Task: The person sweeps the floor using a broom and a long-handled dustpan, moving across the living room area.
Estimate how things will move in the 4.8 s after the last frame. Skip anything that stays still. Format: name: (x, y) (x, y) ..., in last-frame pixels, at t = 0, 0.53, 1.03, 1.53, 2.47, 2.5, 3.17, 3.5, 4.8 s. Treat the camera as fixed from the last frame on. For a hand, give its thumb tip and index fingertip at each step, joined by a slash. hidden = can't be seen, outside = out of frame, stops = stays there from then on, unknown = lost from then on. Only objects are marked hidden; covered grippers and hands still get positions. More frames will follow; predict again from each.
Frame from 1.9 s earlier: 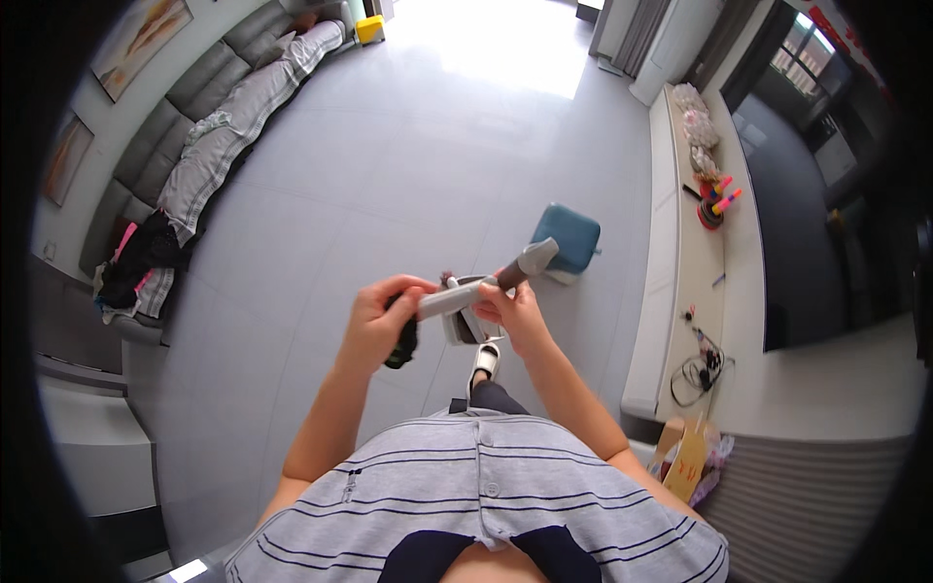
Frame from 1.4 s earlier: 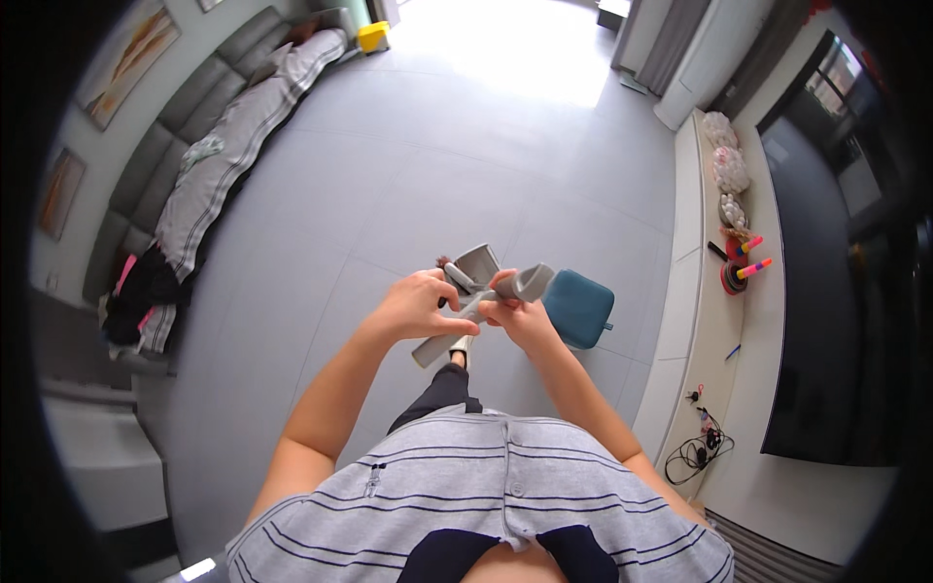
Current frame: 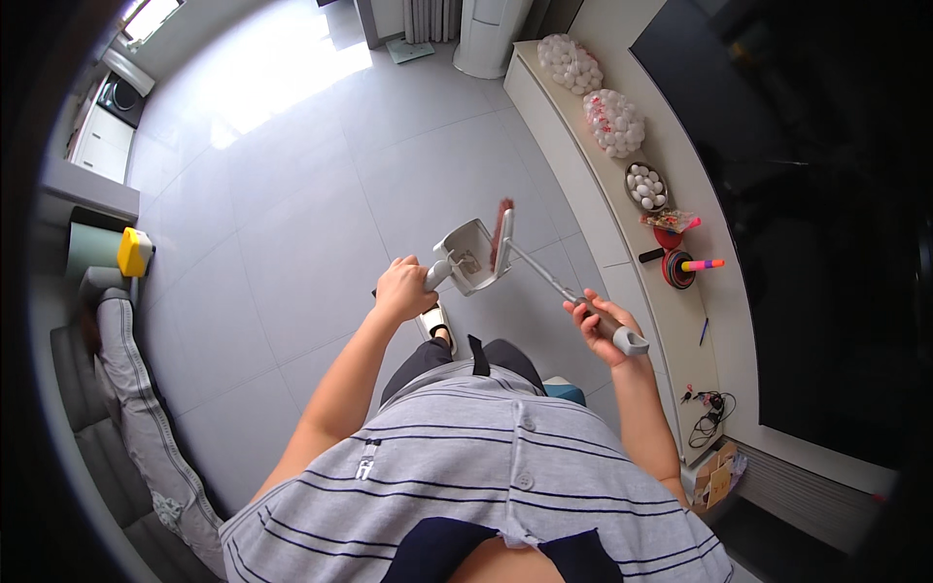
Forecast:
gray broom with brown bristles: (534, 265) (567, 225) (580, 252) (589, 264) (506, 266) (511, 260) (535, 280) (457, 234) (439, 162)
gray long-handled dustpan: (466, 257) (440, 219) (448, 224) (447, 229) (434, 233) (433, 234) (418, 233) (409, 228) (397, 175)
small black bundle: (375, 294) (343, 249) (332, 253) (322, 256) (316, 254) (315, 255) (293, 250) (293, 248) (287, 220)
left hand: (428, 293)/(424, 286) (389, 260)/(386, 253) (383, 257)/(382, 251) (360, 263)/(361, 257) (361, 257)/(361, 251) (362, 257)/(362, 252) (330, 255)/(332, 251) (332, 250)/(333, 246) (333, 207)/(324, 207)
right hand: (596, 295)/(588, 290) (579, 276)/(576, 278) (601, 305)/(593, 308) (593, 316)/(597, 310) (550, 339)/(556, 318) (554, 340)/(562, 318) (526, 325)/(526, 324) (496, 274)/(490, 267) (487, 185)/(480, 185)

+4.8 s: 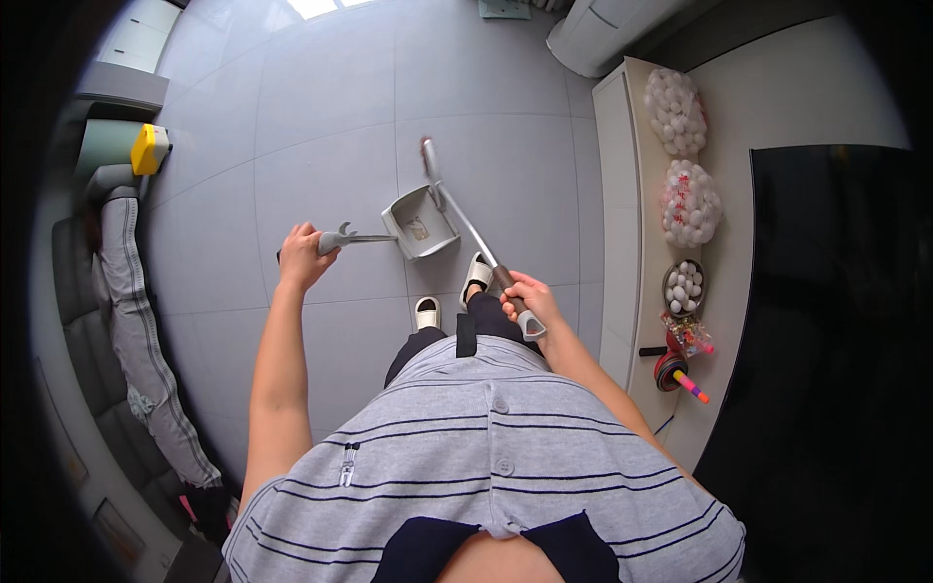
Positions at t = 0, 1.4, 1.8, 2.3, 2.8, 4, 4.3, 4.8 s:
gray broom with brown bristles: (469, 229) (396, 182) (520, 97) (568, 64) (583, 71) outside (410, 16) (332, 59)
gray long-handled dustpan: (417, 224) (345, 172) (373, 132) (397, 89) (388, 89) (327, 94) (296, 106) (290, 117)
small black bundle: (280, 257) (230, 245) (254, 220) (275, 188) (267, 186) (242, 209) (220, 232) (210, 240)
left hand: (334, 249)/(325, 246) (264, 227)/(262, 225) (288, 199)/(285, 196) (310, 163)/(305, 162) (303, 160)/(297, 159) (270, 177)/(267, 176) (243, 197)/(241, 196) (231, 208)/(232, 209)
right hand: (509, 290)/(505, 272) (451, 231)/(452, 213) (538, 145)/(544, 133) (585, 93)/(585, 92) (599, 100)/(600, 99) (478, 15)/(477, 17) (435, 33)/(435, 35) (402, 27)/(396, 39)

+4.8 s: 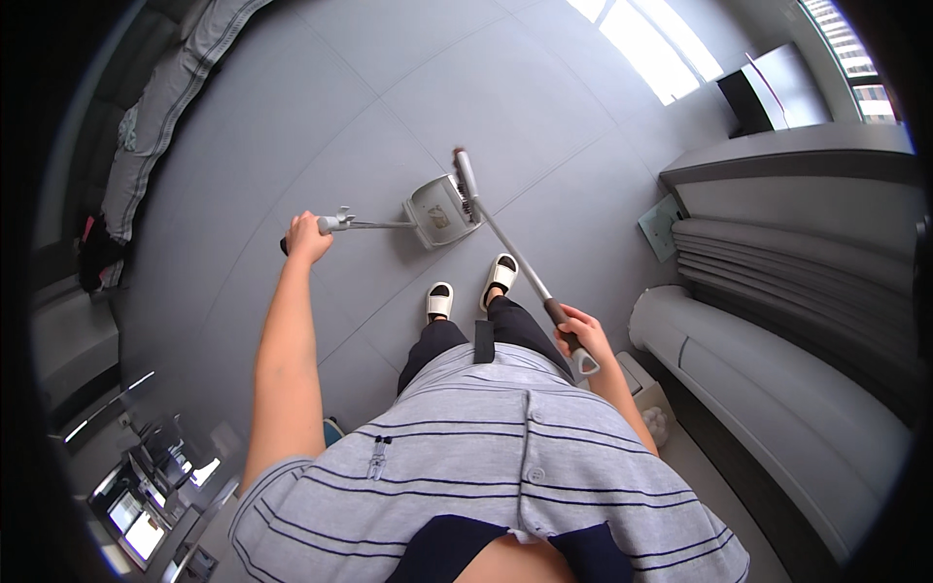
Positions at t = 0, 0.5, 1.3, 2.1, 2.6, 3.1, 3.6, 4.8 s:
gray broom with brown bristles: (510, 249) (558, 245) (560, 258) (651, 291) (613, 280) (601, 291) (508, 312) (510, 257)
gray long-handled dustpan: (437, 214) (421, 205) (425, 191) (421, 206) (429, 208) (415, 223) (402, 229) (385, 226)
small black bundle: (284, 245) (265, 232) (250, 209) (251, 219) (256, 226) (254, 225) (257, 227) (257, 239)
left hand: (323, 238)/(323, 234) (302, 224)/(307, 221) (285, 210)/(289, 206) (289, 217)/(293, 213) (294, 229)/(298, 221) (289, 235)/(295, 228) (292, 228)/(299, 222) (292, 228)/(294, 221)
right hand: (565, 325)/(556, 306) (626, 312)/(618, 317) (617, 340)/(606, 343) (650, 349)/(651, 340) (598, 342)/(610, 323) (596, 386)/(611, 362) (521, 398)/(534, 375) (539, 355)/(550, 328)

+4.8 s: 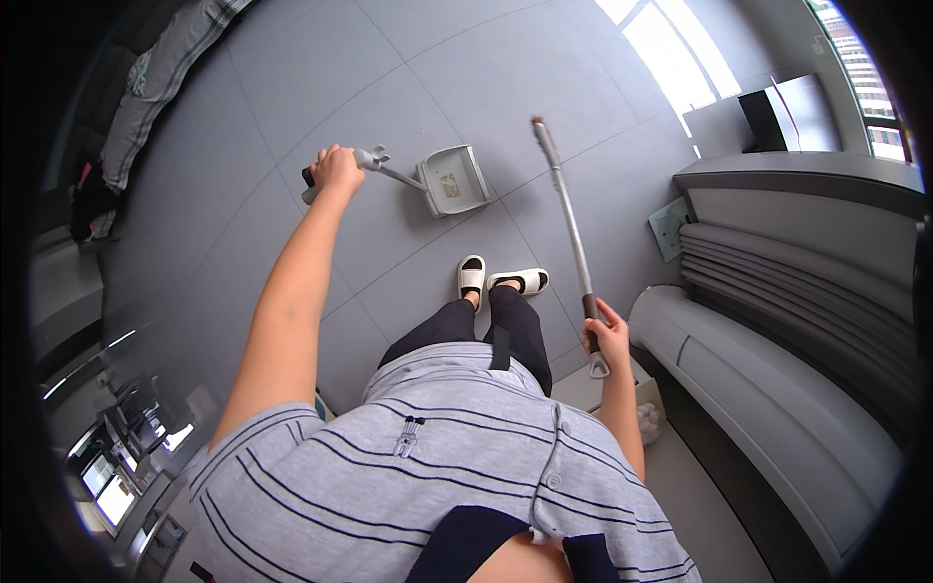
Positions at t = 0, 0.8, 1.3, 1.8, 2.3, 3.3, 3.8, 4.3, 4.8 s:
gray broom with brown bristles: (570, 230) (559, 248) (573, 211) (490, 237) (572, 224) (499, 249) (550, 242) (576, 249) (584, 249)
gray long-handled dustpan: (450, 182) (421, 192) (407, 205) (402, 207) (396, 206) (403, 214) (417, 193) (435, 193) (439, 184)
small black bundle: (308, 175) (267, 239) (266, 240) (268, 248) (263, 238) (270, 232) (280, 218) (271, 221) (259, 221)
left hand: (350, 169)/(352, 162) (303, 222)/(302, 214) (301, 221)/(300, 216) (297, 223)/(295, 215) (297, 226)/(301, 217) (308, 230)/(312, 222) (317, 212)/(323, 203) (308, 211)/(311, 204) (301, 211)/(300, 203)
right hand: (589, 322)/(596, 299) (587, 334)/(591, 314) (573, 252)/(575, 243) (568, 318)/(565, 288) (611, 295)/(611, 279) (570, 340)/(565, 317) (633, 289)/(622, 294) (649, 297)/(636, 302) (657, 302)/(643, 305)

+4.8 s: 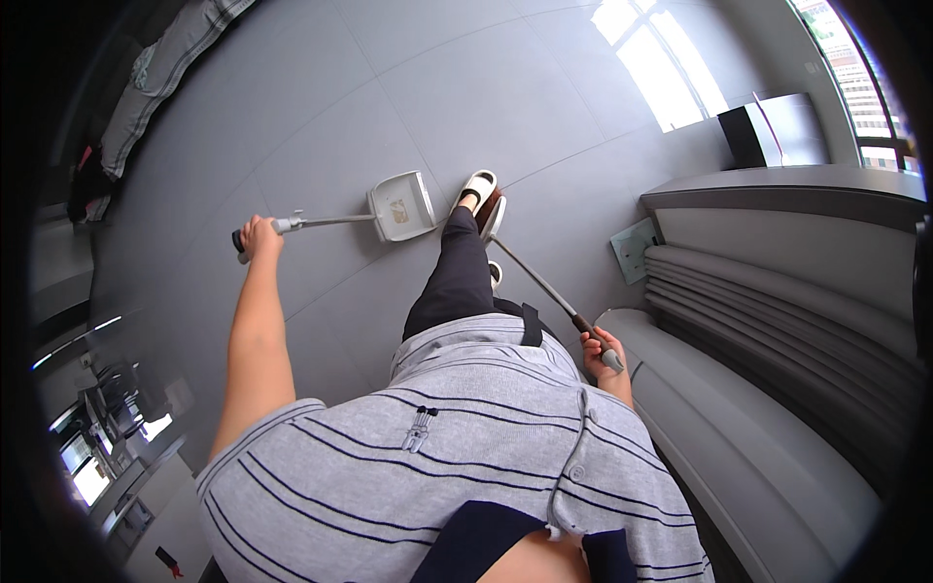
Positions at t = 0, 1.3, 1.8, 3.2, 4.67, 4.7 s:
gray broom with brown bristles: (531, 274) (558, 249) (523, 235) (452, 157) (350, 241) (354, 236)
gray long-handled dustpan: (399, 208) (395, 210) (377, 215) (288, 214) (275, 222) (274, 221)
small black bundle: (238, 240) (246, 251) (246, 253) hidden (183, 261) (182, 261)
left hand: (274, 232)/(273, 225) (281, 238)/(279, 229) (278, 245)/(279, 234) (233, 265)/(230, 261) (215, 248)/(211, 244) (215, 250)/(210, 247)
right hand: (599, 327)/(585, 329) (550, 306)/(551, 301) (548, 326)/(555, 302) (467, 204)/(468, 196) (409, 302)/(415, 282) (413, 304)/(420, 282)

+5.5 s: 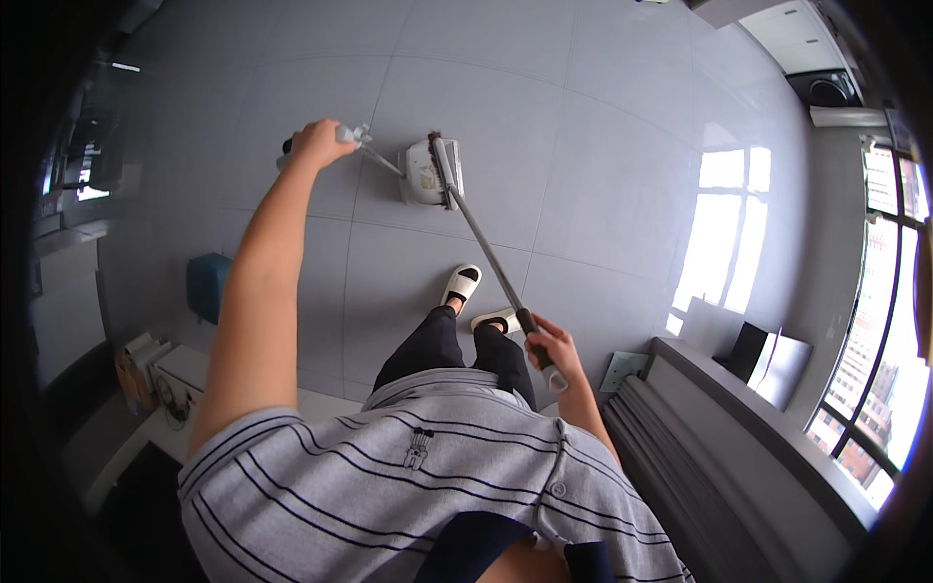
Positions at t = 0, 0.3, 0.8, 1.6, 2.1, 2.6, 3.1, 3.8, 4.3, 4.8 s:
gray broom with brown bristles: (485, 249) (561, 278) (661, 348) (699, 325) (711, 248) (745, 307) (732, 266) (753, 290) (761, 267) (758, 194)
gray long-handled dustpan: (426, 173) (470, 196) (621, 223) (718, 222) (710, 209) (728, 204) (729, 201) (736, 195) (750, 168) (748, 160)
small black bundle: (287, 146) hidden hidden (702, 139) (707, 115) (712, 120) (717, 125) (727, 118) stops
left hand: (348, 154)/(335, 142) (364, 178)/(351, 165) (564, 172)/(553, 158) (709, 177)/(705, 168) (708, 152)/(706, 143) (722, 155)/(718, 146) (721, 154)/(718, 145) (729, 150)/(723, 139) (739, 136)/(734, 125) (736, 138)/(731, 128)
right hand: (530, 343)/(527, 320) (554, 359)/(559, 339) (636, 379)/(637, 378) (688, 327)/(686, 327) (703, 276)/(695, 270) (734, 318)/(732, 318) (721, 290)/(718, 286) (743, 312)/(740, 310) (754, 280)/(753, 281) (768, 237)/(760, 230)

